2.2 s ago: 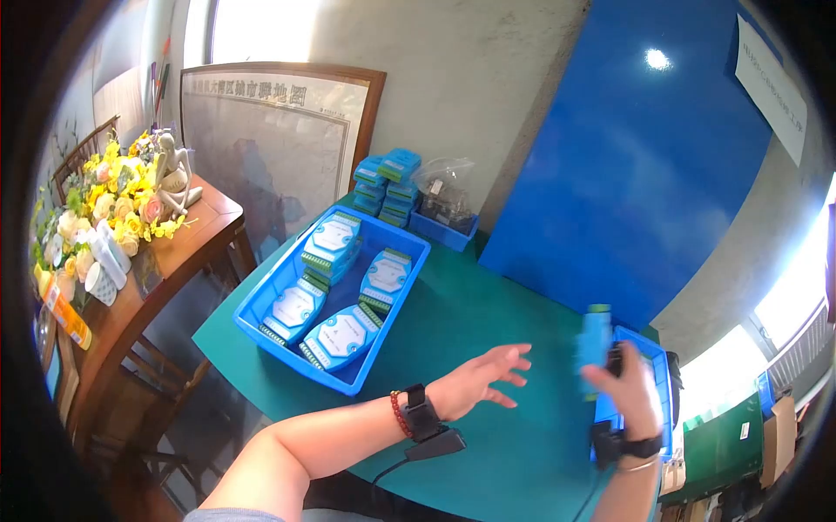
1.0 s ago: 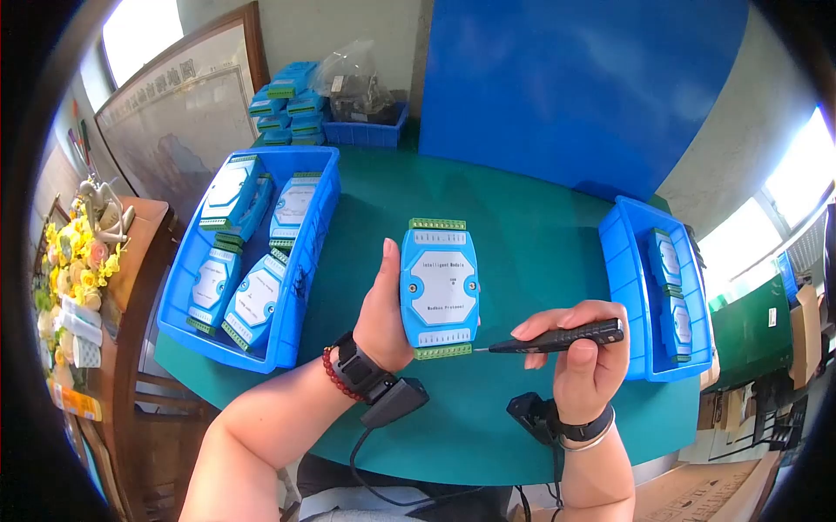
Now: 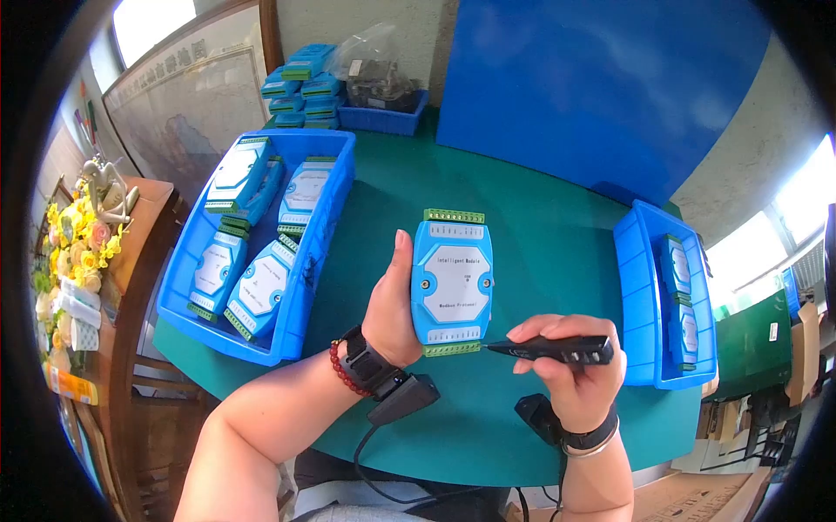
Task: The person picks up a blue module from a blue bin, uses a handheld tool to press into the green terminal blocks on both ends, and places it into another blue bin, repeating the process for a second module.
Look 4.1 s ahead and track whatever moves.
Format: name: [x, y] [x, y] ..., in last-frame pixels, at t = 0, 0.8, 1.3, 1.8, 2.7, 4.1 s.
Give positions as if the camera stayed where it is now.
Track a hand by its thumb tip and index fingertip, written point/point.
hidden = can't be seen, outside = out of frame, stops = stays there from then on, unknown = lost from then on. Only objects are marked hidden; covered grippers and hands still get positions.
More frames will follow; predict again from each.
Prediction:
blue module with green terminals: [452, 282] [452, 283] [456, 286] [462, 293] [462, 291] [468, 301]
black pen-shaped screwdriver: [550, 348] [542, 383] [555, 374] [535, 395] [537, 385] [531, 395]
left hand: [390, 229]/[468, 244] [394, 228]/[469, 244] [400, 229]/[473, 244] [414, 233]/[479, 253] [414, 236]/[479, 253] [434, 246]/[489, 263]
right hand: [519, 366]/[546, 332] [499, 406]/[533, 362] [526, 398]/[556, 357] [505, 407]/[520, 382] [499, 407]/[524, 372] [493, 412]/[509, 384]

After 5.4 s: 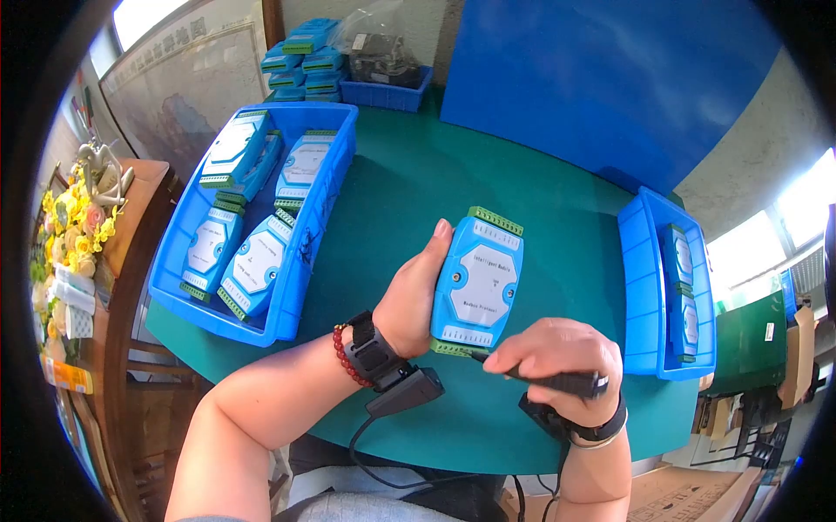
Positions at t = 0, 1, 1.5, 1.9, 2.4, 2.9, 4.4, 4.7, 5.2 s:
blue module with green terminals: [478, 282] [470, 273] [470, 274] [474, 277] [471, 273] [471, 274] [472, 263] [468, 253] [453, 239]
black pen-shaped screwdriver: [543, 377] [537, 370] [540, 357] [545, 346] [541, 364] [534, 370] [557, 326] [608, 301] [622, 312]
left hand: [441, 223]/[497, 243] [422, 220]/[485, 233] [418, 219]/[481, 229] [426, 223]/[485, 233] [419, 219]/[482, 230] [423, 221]/[483, 234] [435, 218]/[483, 231] [482, 248]/[470, 225] [419, 210]/[451, 218]
right hand: [512, 392]/[528, 362] [490, 387]/[527, 350] [508, 374]/[540, 340] [512, 354]/[540, 327] [506, 380]/[538, 350] [498, 382]/[526, 352] [551, 326]/[549, 306] [661, 311]/[628, 272] [673, 338]/[652, 292]

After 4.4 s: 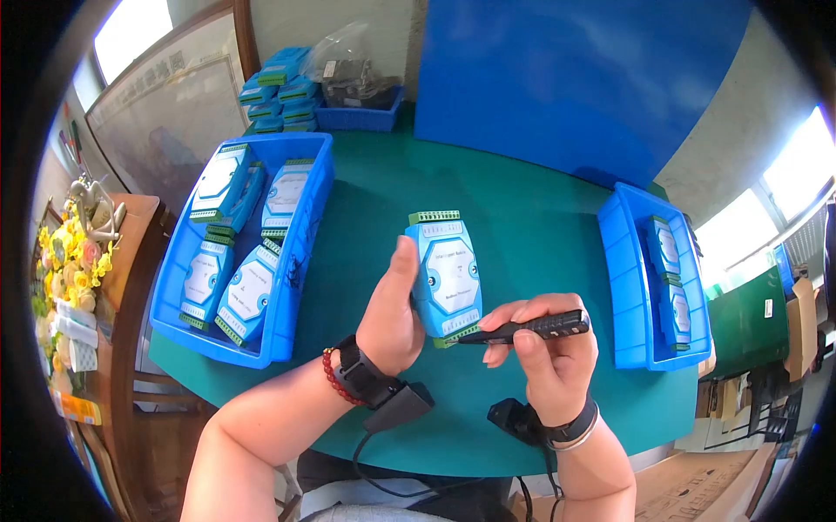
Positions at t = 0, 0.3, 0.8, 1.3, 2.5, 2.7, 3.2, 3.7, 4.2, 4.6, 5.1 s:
blue module with green terminals: [445, 277] [443, 267] [428, 255] [445, 274] [451, 272] stops
black pen-shaped screwdriver: [526, 330] [574, 302] [587, 311] [565, 329] [549, 348] [550, 346] [575, 320] [536, 357] [558, 328] [535, 356] [555, 329]
left hand: [405, 238]/[455, 245] [453, 261]/[443, 240] [393, 231]/[424, 235] [420, 247]/[443, 257] [424, 250]/[448, 264] stops
right hand: [520, 331]/[519, 312] [627, 307]/[594, 271] [641, 332]/[619, 289] [592, 358]/[587, 312] [533, 360]/[553, 336] [531, 359]/[554, 332] [608, 338]/[596, 299] [515, 369]/[538, 349] [578, 350]/[576, 310] [513, 373]/[537, 351] [582, 354]/[576, 310]

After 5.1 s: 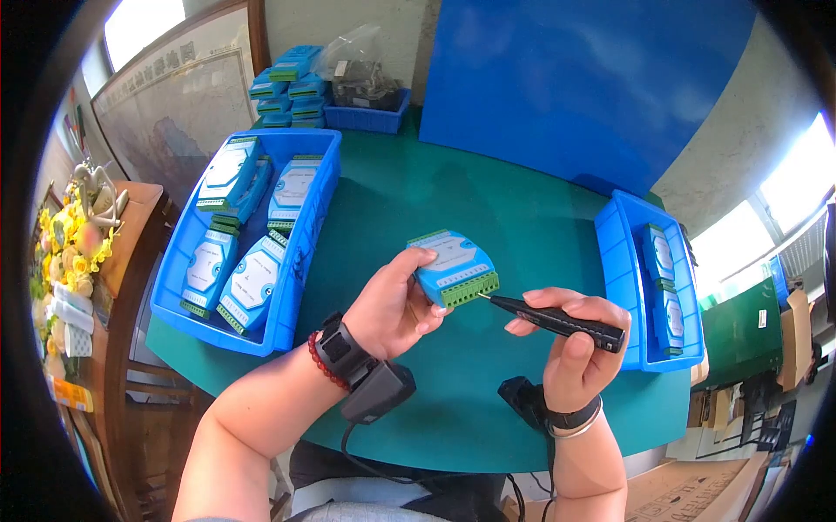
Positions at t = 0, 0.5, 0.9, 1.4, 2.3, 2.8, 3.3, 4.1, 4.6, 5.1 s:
black pen-shaped screwdriver: [555, 320] [532, 348] [553, 319] [521, 354] [522, 350] [540, 322] [518, 355] [506, 363] [522, 351] [541, 344]
right hand: [581, 343]/[575, 303] [506, 368]/[531, 341] [580, 342]/[574, 302] [504, 380]/[523, 343] [499, 372]/[523, 343] [553, 345]/[553, 309] [496, 377]/[517, 348] [482, 391]/[507, 364] [505, 376]/[522, 345] [543, 364]/[556, 328]

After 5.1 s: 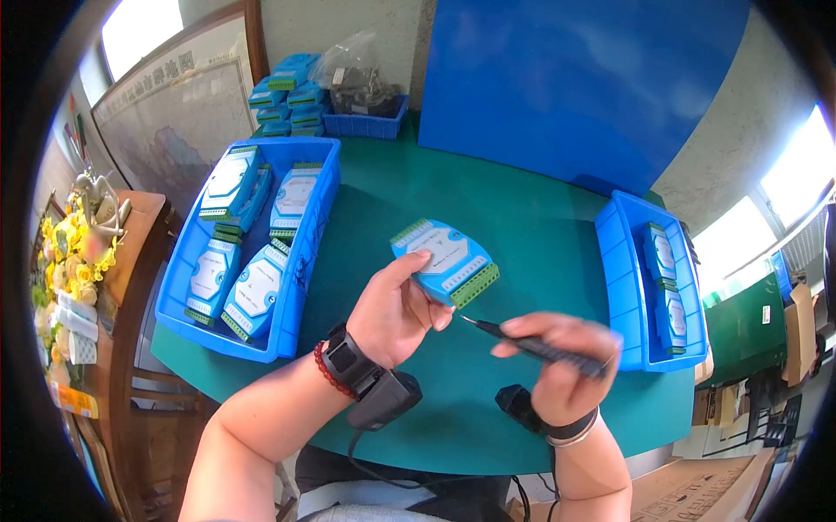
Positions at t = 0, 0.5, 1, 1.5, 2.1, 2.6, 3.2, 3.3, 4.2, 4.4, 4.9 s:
blue module with green terminals: [447, 264] [513, 263] [467, 275] [451, 268] [458, 276] [456, 273] [461, 281] [463, 283] [456, 275] stops
black pen-shaped screwdriver: [538, 347] [559, 300] [561, 280] [563, 336] [548, 360] [550, 352] [544, 367] [542, 363] [543, 355] [538, 342] [536, 334]
left hand: [424, 253]/[443, 251] [402, 225]/[479, 237] [420, 238]/[481, 253] [392, 228]/[467, 243] [405, 234]/[475, 252] [404, 234]/[475, 254] [413, 240]/[477, 256] [415, 242]/[476, 258] [404, 235]/[475, 255] [399, 234]/[469, 255] [401, 236]/[462, 246]
right hand: [541, 367]/[553, 332] [577, 264]/[560, 264] [580, 259]/[566, 251] [591, 347]/[583, 313] [529, 376]/[546, 341] [556, 368]/[556, 334] [527, 398]/[538, 356] [531, 385]/[537, 347] [543, 377]/[550, 335] [529, 354]/[535, 318] [505, 349]/[514, 319]

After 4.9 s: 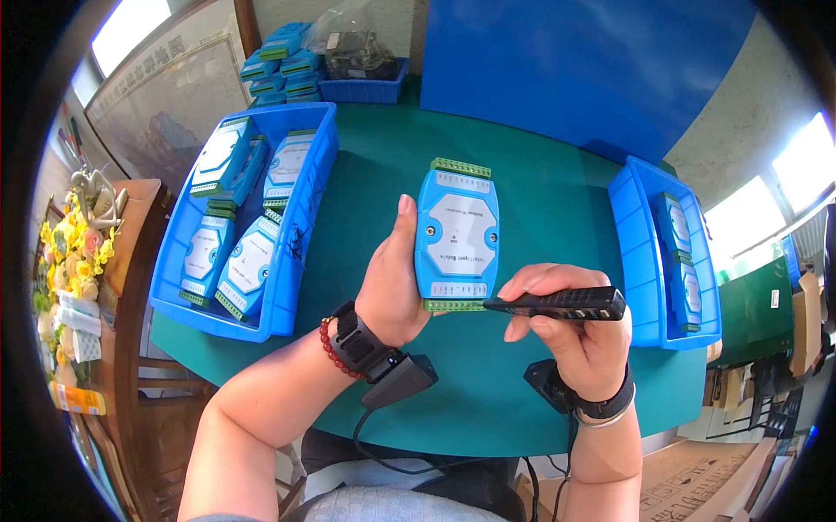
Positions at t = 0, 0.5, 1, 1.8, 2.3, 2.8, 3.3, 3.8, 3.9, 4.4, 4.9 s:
black pen-shaped screwdriver: [555, 305] [562, 316] [553, 340] [563, 314] [558, 322] [561, 292] [556, 311] [558, 293] [556, 294] [553, 314] [557, 297]
right hand: [519, 323]/[530, 288] [584, 342]/[560, 293] [552, 367]/[539, 319] [581, 332]/[598, 285] [572, 345]/[586, 297] [588, 303]/[598, 254] [585, 331]/[591, 280] [580, 301]/[598, 254] [578, 302]/[593, 254] [576, 340]/[601, 277] [579, 305]/[608, 260]

